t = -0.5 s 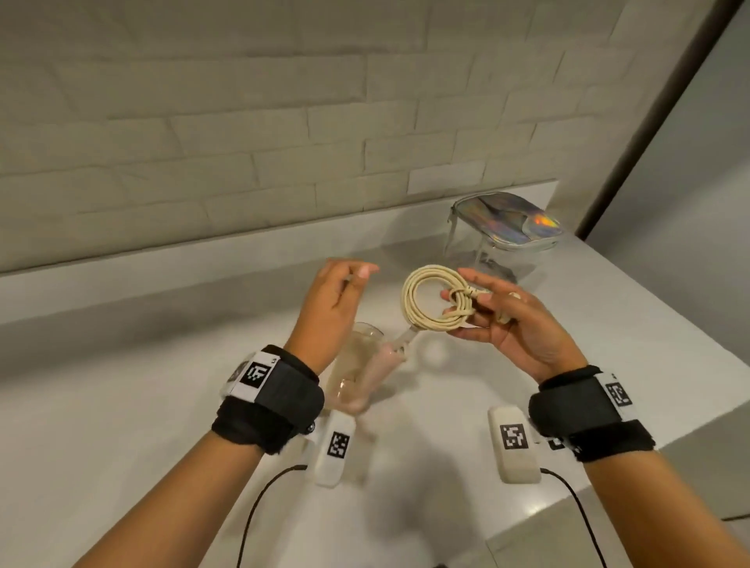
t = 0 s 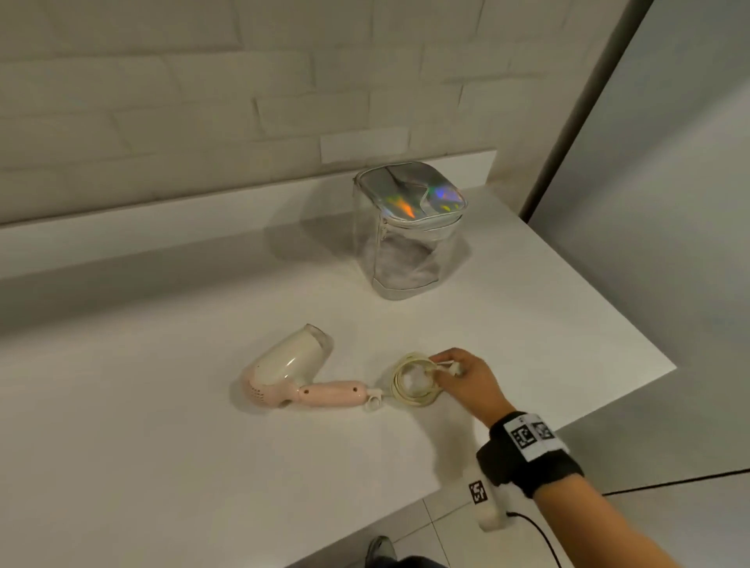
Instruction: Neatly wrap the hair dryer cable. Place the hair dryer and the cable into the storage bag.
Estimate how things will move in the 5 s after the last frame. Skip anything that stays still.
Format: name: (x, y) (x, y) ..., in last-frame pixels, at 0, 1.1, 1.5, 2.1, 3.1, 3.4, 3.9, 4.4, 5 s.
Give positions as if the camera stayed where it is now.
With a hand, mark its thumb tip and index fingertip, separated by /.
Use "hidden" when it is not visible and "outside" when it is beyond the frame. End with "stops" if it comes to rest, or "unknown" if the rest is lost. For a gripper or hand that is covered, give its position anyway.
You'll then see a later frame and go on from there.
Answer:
pink and white hair dryer: (299, 381) (299, 381) (299, 381) (299, 381) (299, 381) (299, 381) (299, 381) (291, 367) (302, 357)
coiled cream power cable: hidden (403, 372) (403, 372) (403, 372) (403, 372) (403, 372) (403, 372) (403, 372) (392, 344)
clear storage bag with holographic lid: (408, 232) hidden hidden hidden (76, 360) (87, 377) (136, 368) (135, 369) (142, 371)

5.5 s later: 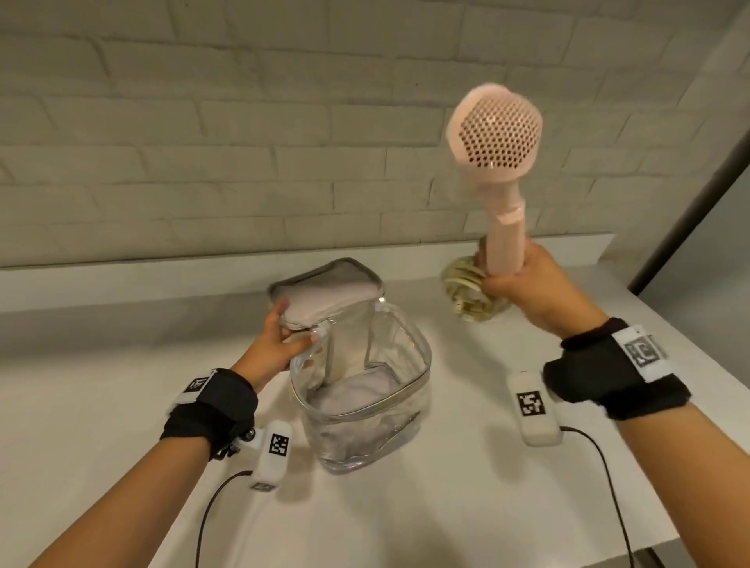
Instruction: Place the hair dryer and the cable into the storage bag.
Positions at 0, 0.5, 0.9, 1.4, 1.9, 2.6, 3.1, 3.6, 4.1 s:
pink and white hair dryer: (498, 170) (315, 345) (329, 380) (330, 388) hidden hidden hidden hidden hidden
coiled cream power cable: (472, 288) (362, 372) (375, 377) (392, 383) hidden hidden hidden hidden hidden
clear storage bag with holographic lid: (360, 384) (357, 393) (358, 390) (363, 390) (366, 391) (367, 387) (369, 386) (371, 389) (373, 377)
left hand: (317, 338)/(289, 298) (322, 346)/(307, 308) (308, 340)/(297, 273) (314, 337)/(265, 268) (294, 332)/(314, 325) (282, 384)/(281, 395) (381, 433)/(367, 431) (364, 371)/(364, 329) (350, 329)/(352, 313)
right hand: (470, 287)/(475, 255) (370, 381)/(348, 361) (375, 413)/(362, 392) (376, 378)/(363, 370) (384, 322)/(375, 311) (384, 316)/(389, 328) (391, 314)/(397, 321) (410, 320)/(405, 318) (442, 349)/(443, 347)

